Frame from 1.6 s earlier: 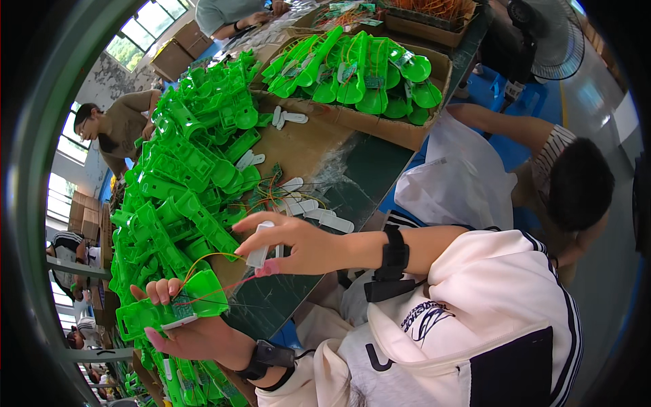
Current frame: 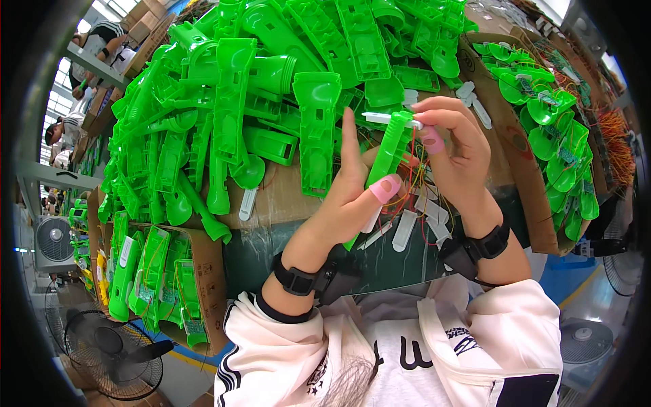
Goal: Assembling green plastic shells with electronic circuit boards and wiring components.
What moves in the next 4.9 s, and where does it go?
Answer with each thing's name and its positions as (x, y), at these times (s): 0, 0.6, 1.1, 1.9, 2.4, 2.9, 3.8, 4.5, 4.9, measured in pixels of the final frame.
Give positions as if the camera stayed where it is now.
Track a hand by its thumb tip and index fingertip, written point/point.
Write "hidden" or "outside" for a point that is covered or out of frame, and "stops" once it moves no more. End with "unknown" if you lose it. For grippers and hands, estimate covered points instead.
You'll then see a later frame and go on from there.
green plastic shell with wired circuit board: (384, 168) (396, 167) (399, 156) (119, 253) (120, 262) hidden hidden hidden hidden
green plastic shell: (317, 132) (317, 132) (317, 132) (317, 132) (317, 132) (317, 132) (317, 132) (312, 121) (302, 154)
left hand: (394, 175)/(367, 115) (399, 171)/(406, 151) (393, 164)/(404, 155) (123, 294)/(105, 265) (112, 285)/(106, 278) (295, 189)/(302, 206) (269, 152)/(294, 161) (335, 143)/(299, 120) (307, 139)/(315, 120)
right hand: (423, 126)/(420, 116) (423, 121)/(426, 112) (425, 120)/(423, 105) (428, 126)/(423, 114) (418, 123)/(418, 118) (421, 117)/(418, 119) (490, 64)/(482, 65) (434, 107)/(435, 92) (429, 118)/(431, 107)

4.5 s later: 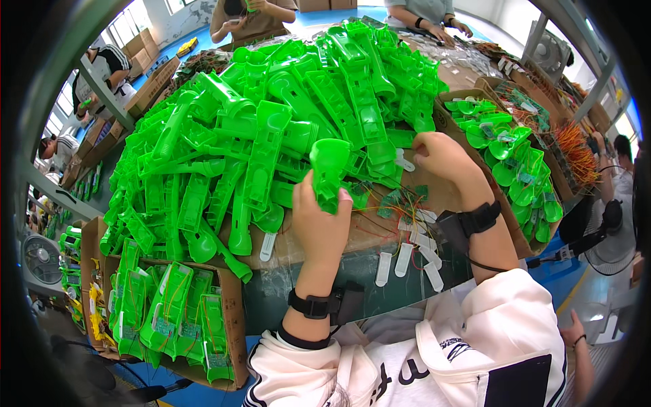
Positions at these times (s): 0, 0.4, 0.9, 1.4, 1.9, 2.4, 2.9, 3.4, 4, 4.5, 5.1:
green plastic shell: (329, 175) (327, 200) (345, 198) (397, 205) (373, 214) (350, 208) (346, 206) (340, 204) (341, 202) (344, 198) (338, 207)
white oblong plastic switch cover: (404, 163) (408, 160) (401, 159) (401, 159) (403, 167) (386, 180) (388, 186) (365, 209) (362, 213) (362, 217) (334, 220)
left hand: (346, 192)/(316, 174) (331, 189)/(333, 174) (323, 191)/(342, 168) (380, 214)/(383, 184) (354, 202)/(370, 173) (331, 201)/(343, 168) (331, 208)/(333, 169) (335, 205)/(316, 170) (336, 202)/(310, 169) (352, 205)/(319, 171) (332, 201)/(330, 171)
right hand: (417, 159)/(417, 147) (413, 169)/(413, 159) (404, 169)/(397, 148) (408, 169)/(391, 178) (403, 180)/(389, 161) (396, 185)/(386, 166) (391, 190)/(391, 178) (378, 210)/(375, 200) (369, 218)/(359, 204) (366, 228)/(362, 211) (422, 184)/(426, 169)

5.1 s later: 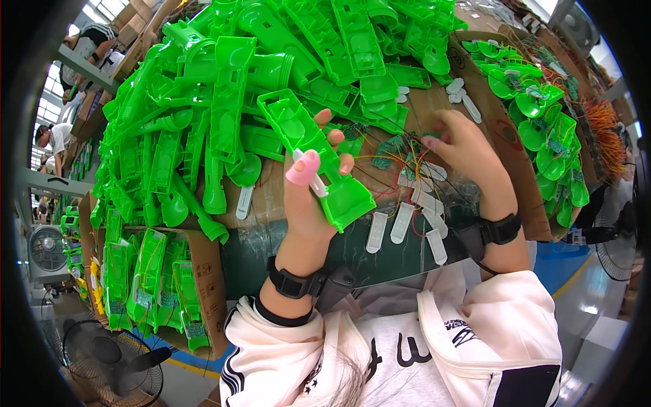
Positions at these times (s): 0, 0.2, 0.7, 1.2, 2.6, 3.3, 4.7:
green plastic shell: (314, 160) (316, 149) (315, 157) (331, 147) (297, 153) (298, 150) (281, 155)
white oblong plastic switch cover: (310, 175) (319, 173) (329, 180) (338, 186) (312, 183) (312, 172) (297, 185)
small circuit board with wires: (431, 137) (441, 126) (450, 101) (392, 125) (319, 147) (318, 141) (319, 152)
left hand: (305, 152)/(308, 113) (329, 150)/(304, 109) (350, 164)/(332, 127) (379, 176)/(358, 143) (342, 156)/(332, 135) (337, 147)/(319, 134) (327, 166)/(308, 143)
right hand: (431, 133)/(437, 115) (439, 137)/(437, 118) (439, 103)/(433, 93) (384, 147)/(374, 110) (410, 182)/(411, 171) (426, 174)/(422, 167) (429, 123)/(428, 118)

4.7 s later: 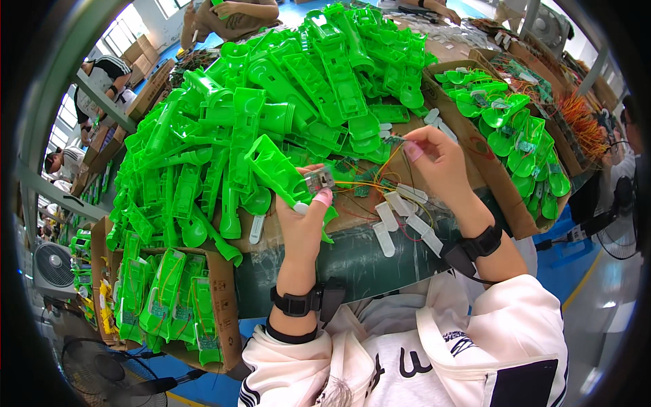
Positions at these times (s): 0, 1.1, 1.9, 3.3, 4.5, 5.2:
green plastic shell: (289, 183) (320, 147) (316, 154) (314, 160) (315, 165) (330, 155)
white oblong plastic switch cover: (302, 208) (337, 158) (329, 183) (334, 188) (339, 189) (349, 177)
small circuit board with wires: (318, 180) hidden hidden hidden (314, 228) (314, 228)
small circuit board with wires: (395, 140) (373, 125) (377, 160) (377, 159) (374, 159) (368, 175)
left hand: (326, 191)/(310, 173) (339, 155)/(327, 130) (364, 168)/(338, 138) (368, 170)/(347, 154) (371, 169)/(344, 153) (331, 173)/(336, 137)
right hand: (406, 150)/(406, 146) (389, 148)/(388, 134) (390, 157)/(383, 147) (384, 158)/(383, 157) unknown

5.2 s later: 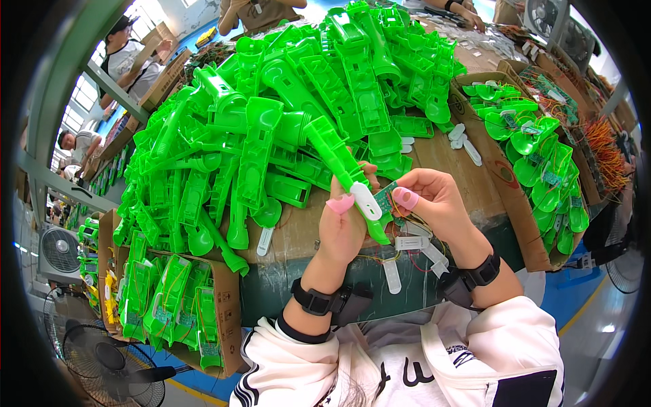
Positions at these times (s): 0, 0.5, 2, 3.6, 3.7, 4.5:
green plastic shell: (346, 175) (370, 158) (370, 157) (384, 159) stops
left hand: (346, 197)/(354, 154) (355, 183)/(346, 145) (384, 198)/(343, 149) (391, 202)/(361, 154) (392, 201)/(362, 154) (387, 198)/(369, 156)

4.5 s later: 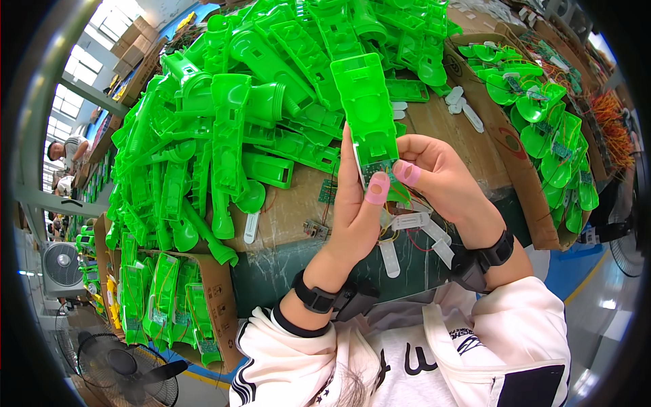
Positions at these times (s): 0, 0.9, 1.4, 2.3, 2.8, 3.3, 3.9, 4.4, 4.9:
green plastic shell: (369, 124) (377, 118) (397, 117) (374, 114) (391, 106) (359, 152) (253, 167) (288, 156) (365, 160)
white oblong plastic switch cover: (359, 166) (360, 161) (374, 160) (358, 164) (372, 145) (351, 186) (259, 190) (298, 182) (366, 193)
small circuit board with wires: (377, 171) (378, 165) (389, 165) (376, 168) (389, 152) (371, 183) (275, 178) (319, 179) (382, 190)
left hand: (379, 173)/(354, 125) (377, 172)/(359, 132) (386, 176)/(371, 138) (377, 173)/(369, 141) (353, 162)/(350, 137) (320, 140)/(358, 108) (214, 179)/(228, 130) (260, 163)/(281, 131) (356, 161)/(373, 140)
right hand: (397, 166)/(382, 152) (395, 163)/(382, 143) (395, 165)/(391, 136) (398, 169)/(385, 138) (407, 151)/(395, 121) (392, 172)/(367, 147) (403, 247)/(365, 198) (467, 206)/(441, 169) (471, 130)/(441, 90)

